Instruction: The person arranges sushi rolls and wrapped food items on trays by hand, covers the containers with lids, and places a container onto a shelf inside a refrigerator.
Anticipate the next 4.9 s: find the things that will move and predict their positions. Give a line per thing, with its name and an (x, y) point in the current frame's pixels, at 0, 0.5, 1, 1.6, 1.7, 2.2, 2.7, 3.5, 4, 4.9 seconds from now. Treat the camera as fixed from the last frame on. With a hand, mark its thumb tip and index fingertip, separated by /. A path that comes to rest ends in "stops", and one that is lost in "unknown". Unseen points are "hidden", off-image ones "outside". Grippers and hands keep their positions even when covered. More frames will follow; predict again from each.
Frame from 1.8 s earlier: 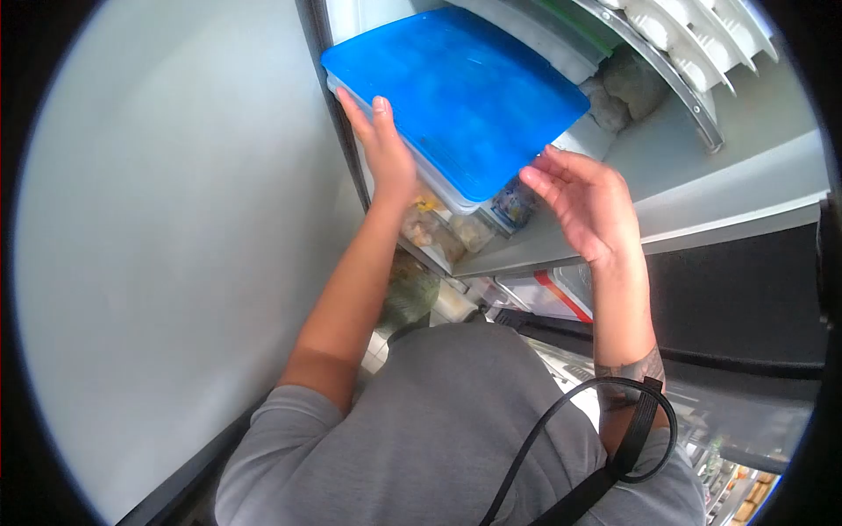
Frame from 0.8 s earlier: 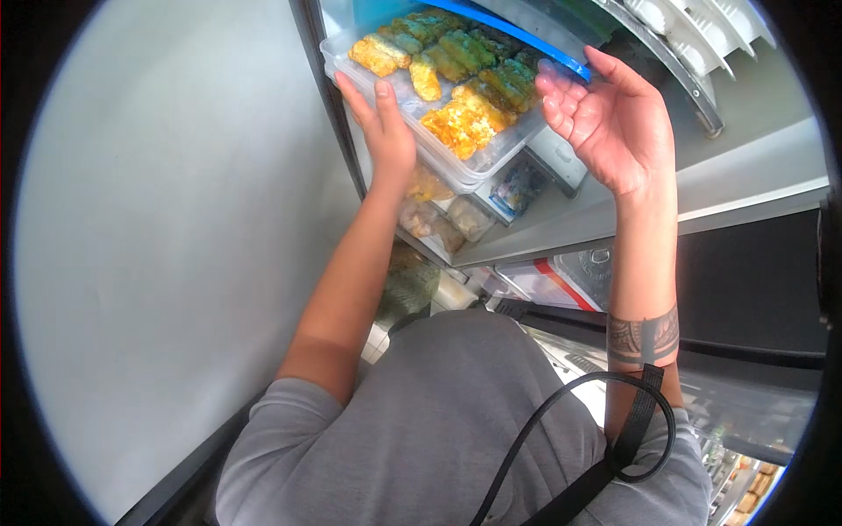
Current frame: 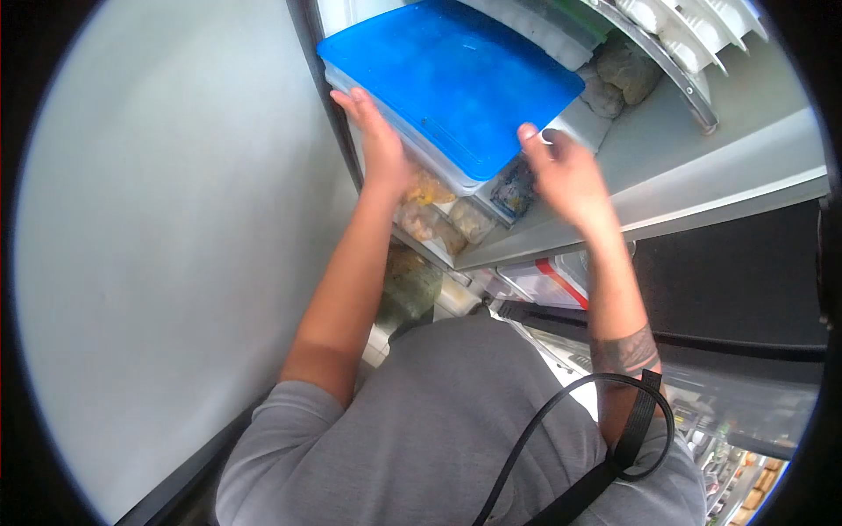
blue plastic lid: (450, 79) (451, 77) (447, 60) (462, 25) (463, 26) (520, 30) (531, 33) (531, 10) (449, 66) (459, 78)
clear container of yellow rolls: (441, 138) (431, 143) (436, 96) (440, 43) (441, 45) (467, 41) (471, 38) (463, 22) (422, 113) (443, 117)
clear container of pink dumplings: (441, 175) (430, 170) (429, 141) (439, 109) (440, 109) (442, 111) (444, 110) (449, 106) (417, 144) (449, 178)
left hand: (356, 92)/(353, 88) (323, 73)/(345, 62) (332, 79)/(347, 65) (331, 82)/(339, 72) (333, 80)/(338, 72) (392, 103)/(333, 92) (439, 153)/(376, 106) (436, 156)/(366, 114) (412, 133)/(375, 107) (450, 126)/(380, 111)
right hand: (523, 127)/(544, 143) (482, 162)/(526, 104) (464, 136)/(460, 106) (501, 61)/(511, 34) (515, 53)/(515, 27) (523, 44)/(527, 20) (518, 43)/(524, 20) (529, 23)/(533, 5) (456, 156)/(450, 125) (542, 117)/(563, 114)

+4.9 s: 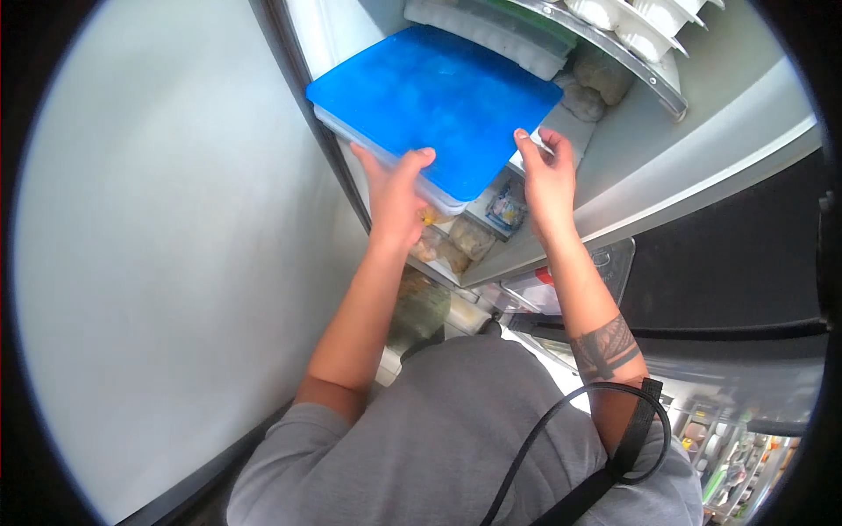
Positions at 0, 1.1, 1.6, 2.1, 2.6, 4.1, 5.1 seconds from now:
blue plastic lid: (434, 103) (442, 116) (437, 129) (440, 130) (440, 149) (463, 146) (433, 156)
clear container of yellow rolls: (424, 142) (435, 148) (436, 147) (440, 142) (439, 159) (450, 155) (425, 196)
clear container of pink dumplings: (434, 200) (431, 211) hidden hidden hidden hidden (413, 255)
left hand: (428, 151)/(366, 141) (387, 125)/(355, 119) (386, 164)/(352, 129) (386, 154)/(372, 130) (354, 175)/(350, 152) (335, 210)/(375, 180) (340, 203)/(382, 174)
right hand: (517, 131)/(540, 125) (497, 164)/(530, 150) (533, 153)/(533, 166) (531, 150)/(519, 158) (513, 184)/(502, 178) (435, 268)/(432, 240) (502, 215)/(440, 185)

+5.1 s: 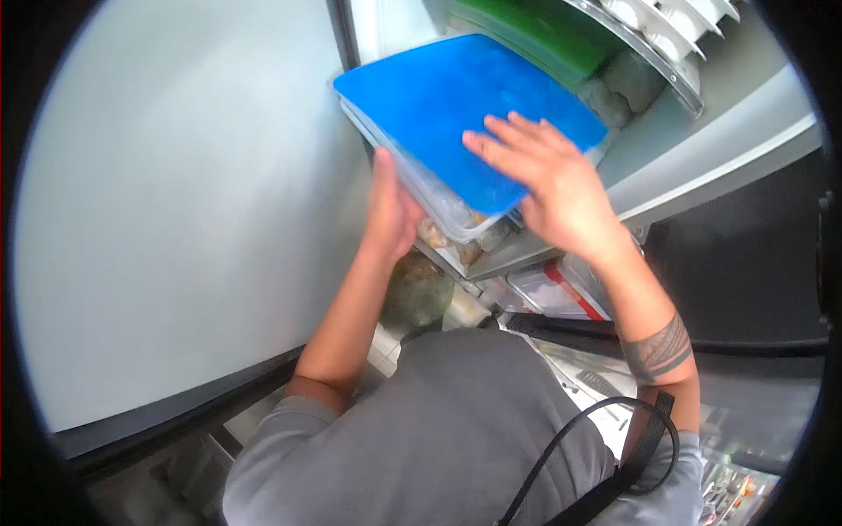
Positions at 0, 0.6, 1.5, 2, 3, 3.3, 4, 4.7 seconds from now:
blue plastic lid: (470, 112) (475, 51) (463, 116) (461, 126) (452, 142) (434, 153) (463, 136) (451, 135)
clear container of yellow rolls: (454, 155) (462, 136) (459, 135) (460, 138) (450, 156) (435, 166) (462, 149) (450, 150)
clear container of pink dumplings: (434, 210) (442, 220) (438, 223) (440, 227) (445, 235) (424, 267) (450, 241) hidden
left hand: (374, 144)/(415, 133) (366, 142)/(417, 132) (384, 135)/(414, 129) (406, 158)/(414, 143) (335, 151)/(379, 133) (335, 164)/(376, 145) (342, 146)/(388, 129) (338, 146)/(388, 130)
right hand: (526, 178)/(473, 136) (574, 104)/(524, 59) (472, 242)/(468, 155) (546, 106)/(575, 108) (554, 152)/(542, 172) (552, 195)/(519, 194) (524, 204)/(523, 203) (572, 90)/(559, 70)

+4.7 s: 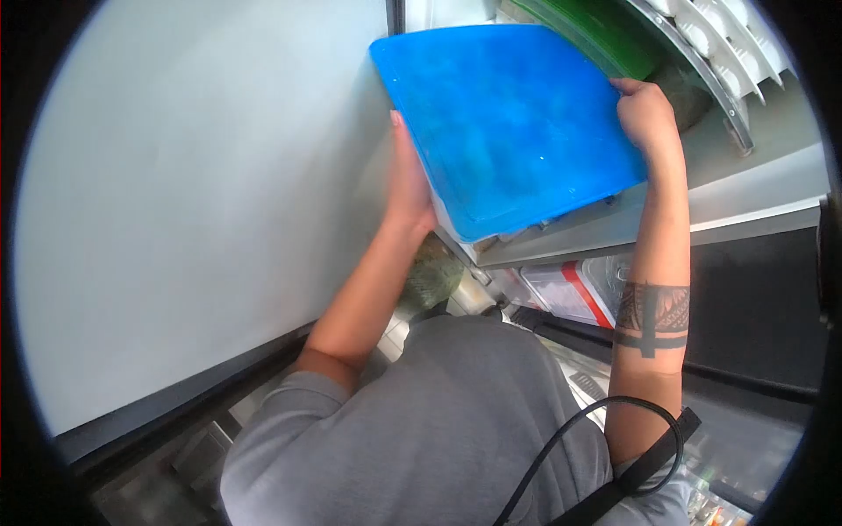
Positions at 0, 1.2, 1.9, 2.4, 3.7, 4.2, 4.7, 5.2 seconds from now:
blue plastic lid: (507, 121) (502, 124) (522, 118) (554, 83) (525, 125) (540, 113) (507, 105) (489, 111)
clear container of yellow rolls: (504, 135) (499, 139) (517, 134) (540, 128) (523, 138) (535, 126) (504, 121) (485, 129)
clear container of pink dumplings: hidden hidden (487, 222) (509, 180) hidden (507, 203) (478, 194) (466, 195)
left hand: (390, 112)/(440, 104) (410, 103)/(450, 99) (403, 103)/(454, 96) (414, 114)/(452, 102) (436, 129)/(449, 118) (369, 145)/(439, 117) (453, 142)/(448, 131) (443, 144)/(440, 133)
right hand: (630, 100)/(618, 76) (603, 102)/(609, 89) (536, 208)/(551, 158) (578, 147)/(619, 123) (634, 175)/(588, 165) (611, 208)/(577, 192) (639, 151)/(627, 165) (628, 63)/(611, 77)

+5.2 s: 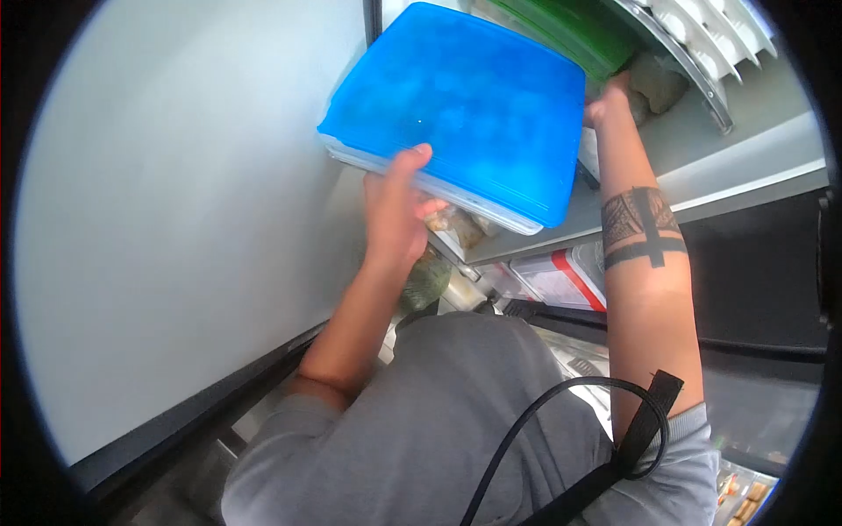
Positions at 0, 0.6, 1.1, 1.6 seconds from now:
blue plastic lid: (463, 110) (463, 100) (514, 67) (521, 53)
clear container of yellow rolls: (460, 129) (458, 117) (505, 93) (519, 79)
clear container of pink dumplings: (447, 196) (443, 185) (500, 127) (531, 132)
clear container with green lid: (563, 32) (566, 18) (565, 8) (557, 3)
left hand: (420, 147)/(416, 137) (422, 134)/(423, 131) (482, 54)/(455, 76) (480, 57)/(430, 31)
right hand: (599, 50)/(583, 65) (634, 22)/(622, 37) (632, 20)/(623, 39) (611, 11)/(624, 10)

